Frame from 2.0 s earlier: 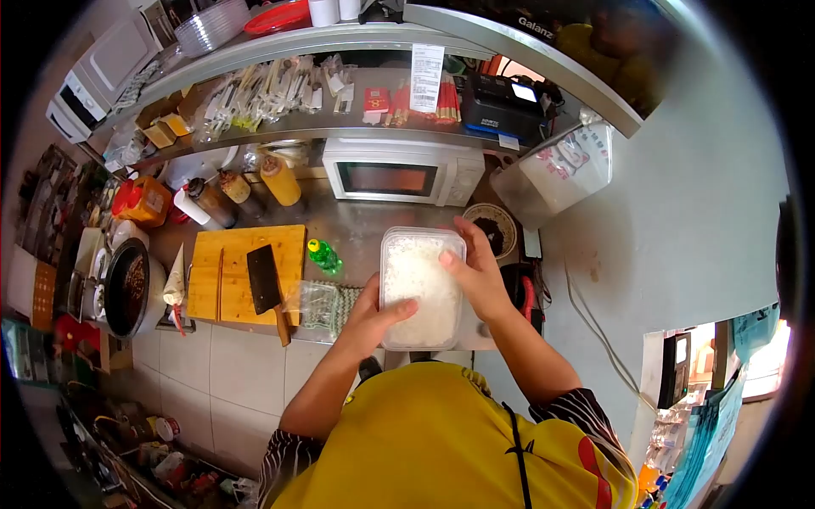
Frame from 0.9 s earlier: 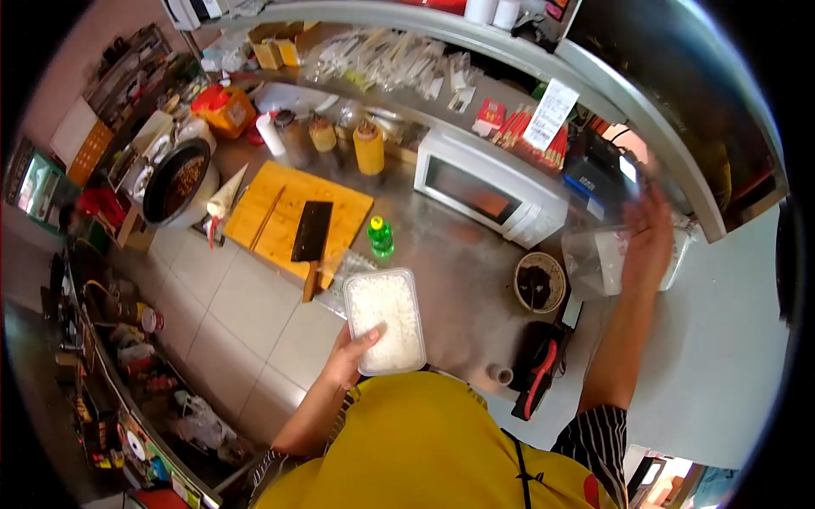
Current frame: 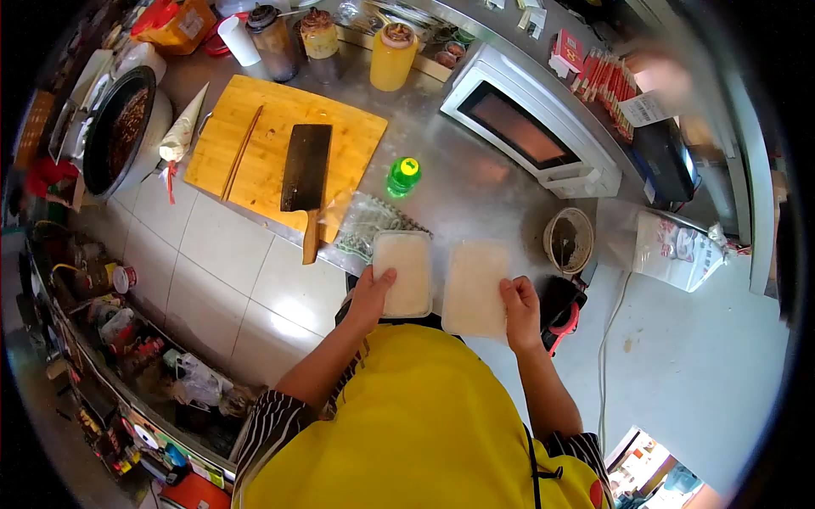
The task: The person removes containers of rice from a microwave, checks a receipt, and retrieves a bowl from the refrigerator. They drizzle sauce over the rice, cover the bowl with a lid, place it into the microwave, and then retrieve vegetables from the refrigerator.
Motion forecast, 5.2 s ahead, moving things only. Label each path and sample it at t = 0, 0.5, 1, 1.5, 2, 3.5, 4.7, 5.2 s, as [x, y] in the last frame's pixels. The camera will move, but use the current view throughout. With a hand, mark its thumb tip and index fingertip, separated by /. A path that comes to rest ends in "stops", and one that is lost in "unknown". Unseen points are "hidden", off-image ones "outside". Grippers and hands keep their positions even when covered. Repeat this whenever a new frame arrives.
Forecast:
clear lidded container of rice: [478, 289] [418, 267] [528, 125] [524, 14] stops
clear lidded container of rice: [402, 274] hidden hidden hidden [515, 24] [515, 24] hidden hidden
left hand: [393, 270]/[392, 266] [409, 269]/[408, 256] [534, 114]/[501, 103] [514, 3]/outside [502, 128]/[490, 106] [389, 306]/[391, 283] [282, 391]/[278, 386] [244, 402]/[244, 399]
right hand: [503, 281]/[504, 294] [443, 271]/[451, 276] [563, 145]/[542, 139] [551, 19]/[544, 34] [487, 177]/[483, 177] [449, 339]/[452, 331] [417, 365]/[425, 365] [311, 366]/[315, 361]

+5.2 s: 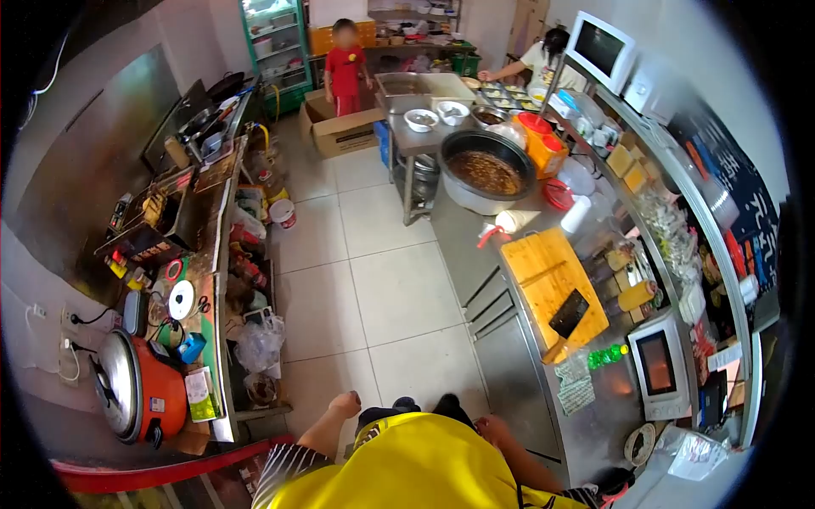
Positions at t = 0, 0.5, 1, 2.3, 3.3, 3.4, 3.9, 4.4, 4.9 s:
black wok with wooden handle: [199, 126] [199, 126] [199, 126] [199, 126] [199, 126] [199, 126] [199, 126] [206, 121] [211, 115]
left hand: [359, 406]/[357, 404] [389, 346]/[395, 338] [393, 265]/[400, 256] [316, 158]/[318, 158] [299, 110]/[300, 111] [292, 110]/[293, 110] [259, 109]/[259, 111] [226, 112]/[228, 112] [226, 108]/[225, 108]
right hand: [477, 425]/[477, 425] [379, 327]/[377, 324] [370, 240]/[359, 240] [295, 126]/[289, 123] [323, 104]/[325, 105] [325, 108]/[328, 109] [322, 114]/[326, 118] [334, 127]/[338, 130] [334, 134]/[338, 136]

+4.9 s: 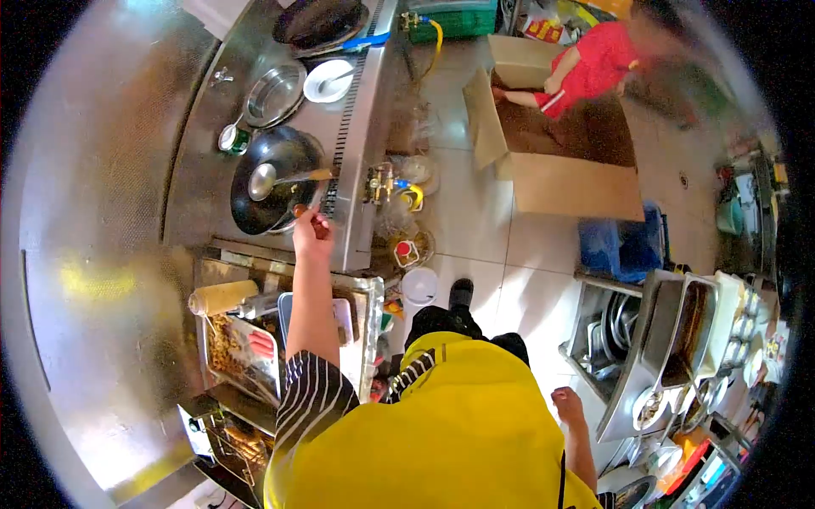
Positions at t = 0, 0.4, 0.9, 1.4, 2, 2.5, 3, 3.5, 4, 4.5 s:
left hand: [313, 206]/[313, 211] [312, 209]/[311, 213] [306, 206]/[314, 211] [311, 208]/[322, 216] [314, 209]/[319, 215] [318, 208]/[327, 210] [319, 206]/[326, 211] [360, 224]/[366, 231] [464, 336]/[452, 343] [437, 388]/[431, 380]
right hand: [552, 396]/[555, 394] [556, 382]/[555, 382] [567, 385]/[565, 385] [582, 371]/[580, 371] [581, 358]/[578, 359] [561, 371]/[560, 372] [551, 382]/[550, 381] [541, 397]/[540, 396] [533, 420]/[532, 418] [492, 481]/[492, 481]

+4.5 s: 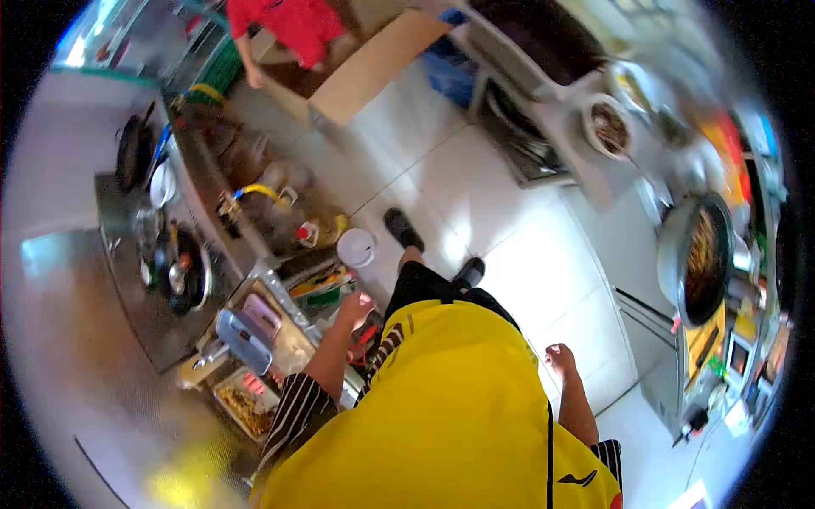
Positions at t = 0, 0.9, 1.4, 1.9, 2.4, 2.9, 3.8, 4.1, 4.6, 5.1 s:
black wok with wooden handle: [181, 268] [181, 268] [181, 268] [181, 268] [181, 268] [181, 268] [170, 269] [140, 271] [141, 269] [166, 266]
metal ladle with wooden handle: [176, 263] [176, 263] [176, 263] [176, 263] [176, 263] [176, 263] [166, 263] [141, 256] [144, 255] [167, 256]
left hand: [374, 303]/[367, 302] [455, 243]/[447, 235] [481, 232]/[466, 228] [437, 261]/[418, 276] [364, 289]/[360, 295] [190, 274]/[197, 260] [171, 255]/[172, 259] [146, 246]/[147, 247] [150, 235]/[151, 233] [171, 236]/[171, 238]
right hand: [547, 349]/[547, 349] [522, 390]/[515, 395] [542, 376]/[536, 379] [541, 362]/[539, 368] [557, 274]/[562, 284] [495, 239]/[505, 241] [456, 142]/[466, 142] [433, 99]/[438, 99] [401, 56]/[410, 59] [440, 69]/[448, 72]

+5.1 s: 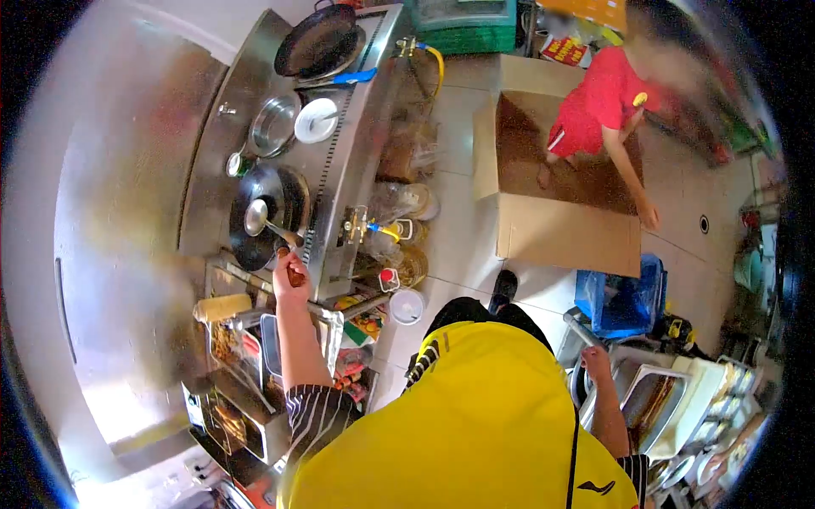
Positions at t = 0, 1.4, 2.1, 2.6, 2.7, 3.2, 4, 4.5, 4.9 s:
left hand: [290, 253]/[289, 256] [322, 242]/[333, 239] [441, 436]/[445, 425] [466, 464]/[473, 454] [470, 473]/[477, 464] [487, 497]/[493, 489] [471, 505]/[475, 497] stops
right hand: [584, 352]/[584, 359] [438, 469]/[440, 469] outside/[337, 498] outside/[355, 506] outside outside outside outside outside

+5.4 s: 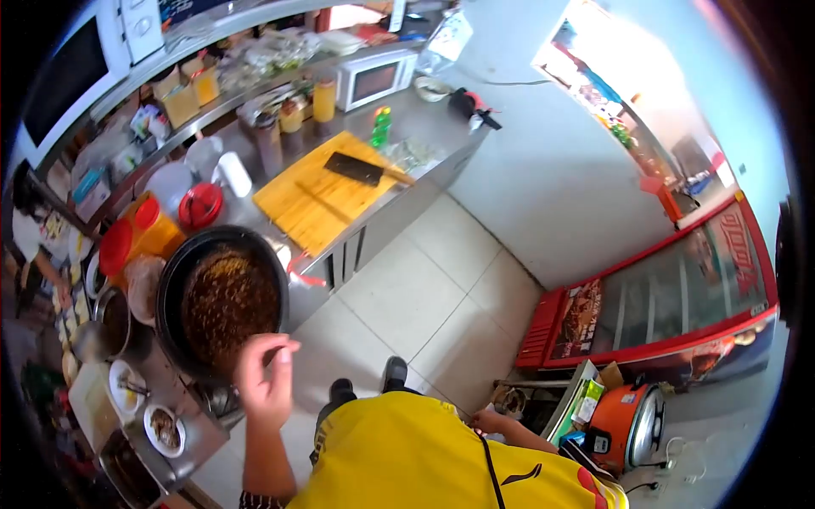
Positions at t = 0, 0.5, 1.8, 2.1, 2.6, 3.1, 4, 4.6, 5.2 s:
right hand: [470, 424]/[470, 424] [473, 409]/[474, 408] [479, 394]/[478, 396] [484, 374]/[484, 376] [470, 348]/[456, 352] [447, 385]/[434, 388] [456, 413]/[462, 409] [411, 409]/[416, 408] [432, 419]/[438, 415]

